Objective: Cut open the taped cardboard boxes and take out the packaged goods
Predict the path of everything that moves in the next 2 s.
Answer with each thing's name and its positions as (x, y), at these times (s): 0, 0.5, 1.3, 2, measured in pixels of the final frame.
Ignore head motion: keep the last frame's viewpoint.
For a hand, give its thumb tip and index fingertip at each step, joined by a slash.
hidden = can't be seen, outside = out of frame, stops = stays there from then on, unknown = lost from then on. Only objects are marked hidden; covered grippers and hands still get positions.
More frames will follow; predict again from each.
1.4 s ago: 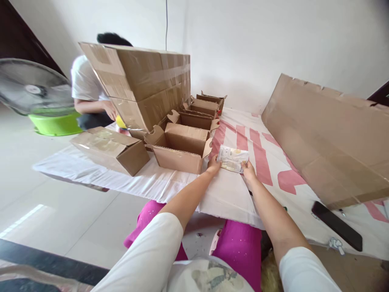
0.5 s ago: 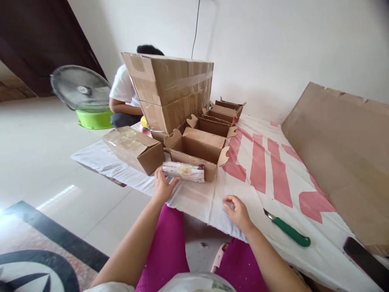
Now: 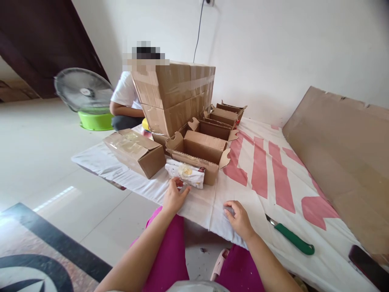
white snack packet with brown squares: (185, 174) (191, 168) (199, 147) (190, 164)
open empty cardboard box: (198, 153) (202, 150) (209, 137) (208, 138)
left hand: (190, 186)/(180, 181) (196, 176)/(188, 176) (204, 157)/(197, 153) (181, 182)/(183, 167)

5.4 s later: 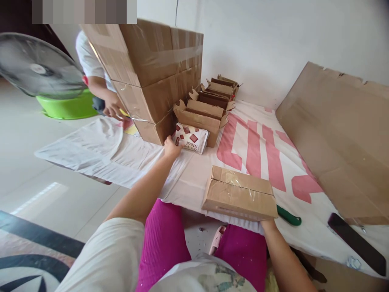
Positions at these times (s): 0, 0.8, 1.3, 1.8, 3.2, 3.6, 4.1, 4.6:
small taped cardboard box: hidden (242, 194) (242, 194) (241, 194) (241, 194) (243, 197) (227, 202) (236, 190)
green utility knife: (287, 215) (287, 215) (279, 209) (261, 181) hidden (282, 212) (280, 216) (290, 213)
left hand: (184, 145)/(174, 136) (221, 199)/(222, 193) (217, 198)/(219, 191) (217, 198)/(210, 183) (217, 199)/(211, 179) (214, 203)/(217, 199) (194, 194)/(197, 186) (210, 196)/(205, 189)

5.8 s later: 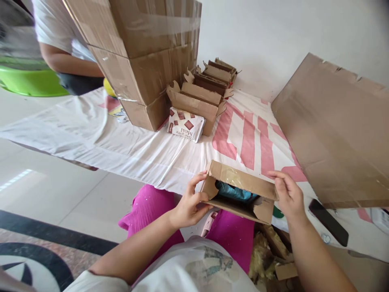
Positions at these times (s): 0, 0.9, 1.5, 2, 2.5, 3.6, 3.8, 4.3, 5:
small taped cardboard box: (239, 192) (235, 189) (237, 180) (237, 177) (234, 177) (240, 176) (238, 177) (208, 150) (188, 133)
blue snack packet: (235, 191) (235, 191) (235, 191) (235, 191) (235, 191) (230, 182) (229, 184) (335, 164) (230, 190)
left hand: (209, 203)/(207, 202) (206, 174)/(213, 174) (213, 176)/(220, 148) (225, 169)/(228, 168) (209, 166)/(205, 167) (222, 193)/(223, 189) (224, 195)/(224, 192) (188, 163)/(193, 163) (214, 185)/(216, 172)
right hand: (275, 180)/(268, 175) (234, 171)/(231, 159) (234, 188)/(229, 180) (238, 181)/(234, 179) (238, 181)/(234, 178) (242, 186)/(239, 173) (242, 185)/(239, 183) (329, 185)/(324, 179) (241, 186)/(244, 179)

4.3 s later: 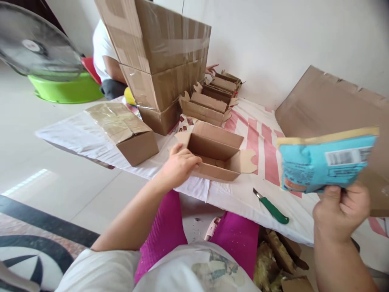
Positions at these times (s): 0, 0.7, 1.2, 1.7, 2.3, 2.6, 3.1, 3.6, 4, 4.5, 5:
small taped cardboard box: (215, 152) (197, 137) (197, 137) (197, 137) (197, 137) (197, 137) (197, 137) (197, 137) (200, 125) (201, 115) (201, 112)
blue snack packet: (326, 162) (234, 186) (240, 184) (255, 150) (253, 165) (224, 179) (187, 162) (187, 160) (190, 147) (193, 137) (194, 133)
left hand: (197, 163)/(201, 164) (219, 185)/(221, 173) (224, 192)/(224, 174) (241, 156)/(239, 141) (241, 172)/(235, 157) (209, 182)/(204, 171) (180, 165)/(172, 154) (191, 168)/(186, 155) (195, 156)/(189, 144) (198, 145)/(192, 133) (198, 147)/(195, 135)
right hand: (328, 186)/(324, 181) (245, 188)/(248, 182) (240, 191)/(258, 181) (256, 156)/(268, 149) (257, 164)/(262, 161) (232, 184)/(235, 175) (213, 191)/(211, 187) stops

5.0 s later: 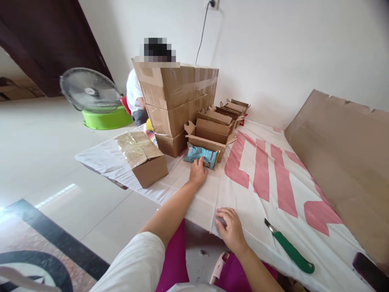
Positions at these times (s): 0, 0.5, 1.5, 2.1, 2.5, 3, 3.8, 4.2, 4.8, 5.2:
small taped cardboard box: (142, 157) (142, 157) hidden (254, 202) (248, 201) (248, 201) (248, 202) stops
green utility knife: (291, 248) (291, 248) (291, 248) (291, 248) (273, 235) (298, 205) (232, 192) (244, 196) (253, 199) (265, 202)
left hand: (206, 169)/(203, 157) (207, 178)/(207, 169) unknown
right hand: (218, 220)/(216, 217) (218, 220)/(216, 218) (209, 239)/(211, 215) (272, 231)/(276, 231) (279, 239)/(280, 234) (310, 212)/(310, 199) (250, 193)/(240, 187) (260, 198)/(250, 192) (271, 204)/(261, 198) (281, 207)/(269, 200)

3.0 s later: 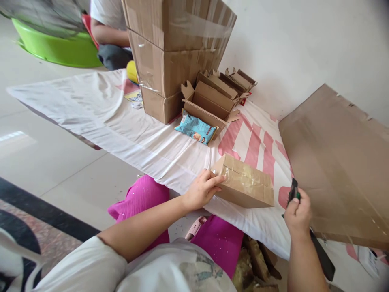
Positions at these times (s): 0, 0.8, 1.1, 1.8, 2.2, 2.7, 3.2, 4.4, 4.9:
green utility knife: (294, 193) (241, 174) (250, 179) (255, 182) (264, 187) (279, 195) (277, 208) (267, 226) (267, 226)
left hand: (219, 187)/(225, 178) (219, 187)/(226, 178) (218, 187)/(226, 178) (218, 187)/(225, 178) (217, 186)/(225, 177) (217, 186)/(225, 176) (216, 186)/(225, 177) (214, 178)/(216, 165) (215, 177)/(214, 172)
right hand: (292, 198)/(294, 187) (246, 176)/(235, 168) (255, 181)/(245, 175) (263, 187)/(253, 181) (271, 191)/(260, 184) (284, 198)/(274, 190) (274, 207)/(269, 202) (248, 211)/(250, 212) (248, 211)/(250, 211)

